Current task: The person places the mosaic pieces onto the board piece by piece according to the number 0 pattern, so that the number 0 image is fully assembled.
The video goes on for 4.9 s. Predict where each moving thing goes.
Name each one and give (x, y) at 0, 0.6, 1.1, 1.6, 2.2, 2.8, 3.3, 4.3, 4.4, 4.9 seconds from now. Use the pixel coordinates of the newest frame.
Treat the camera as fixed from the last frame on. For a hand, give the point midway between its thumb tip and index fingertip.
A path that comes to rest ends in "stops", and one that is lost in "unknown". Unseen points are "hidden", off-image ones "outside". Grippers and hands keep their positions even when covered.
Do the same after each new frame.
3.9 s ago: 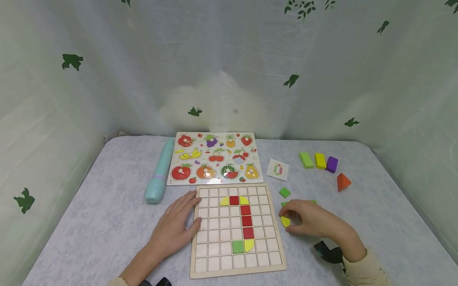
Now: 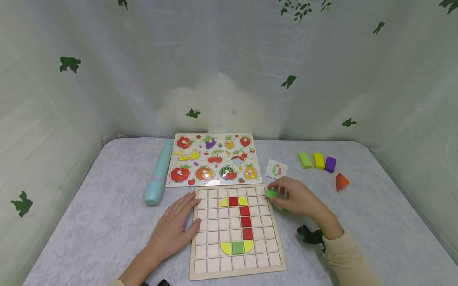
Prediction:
green square mosaic tile: (271, 194) (237, 217) (225, 234) stops
green square mosaic tile: (285, 206) (285, 206) (285, 206) (285, 206) (285, 206) (285, 206) (285, 203) (264, 203) (261, 204) (240, 212)
right hand: (263, 196) (229, 219) (218, 238) (218, 238) (230, 224) (263, 206) (273, 203) (256, 204) (252, 205) (232, 213)

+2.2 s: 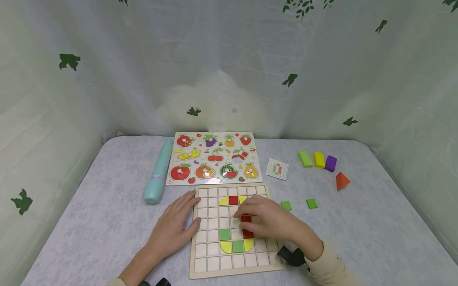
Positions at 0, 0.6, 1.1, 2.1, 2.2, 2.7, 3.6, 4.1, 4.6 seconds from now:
green square mosaic tile: (286, 206) (286, 206) (285, 202) (265, 202) (261, 203) (240, 211) (223, 223) stops
right hand: (230, 223) (263, 205) (273, 202) (257, 203) (253, 204) (232, 212) (217, 224) (235, 214) (270, 197)

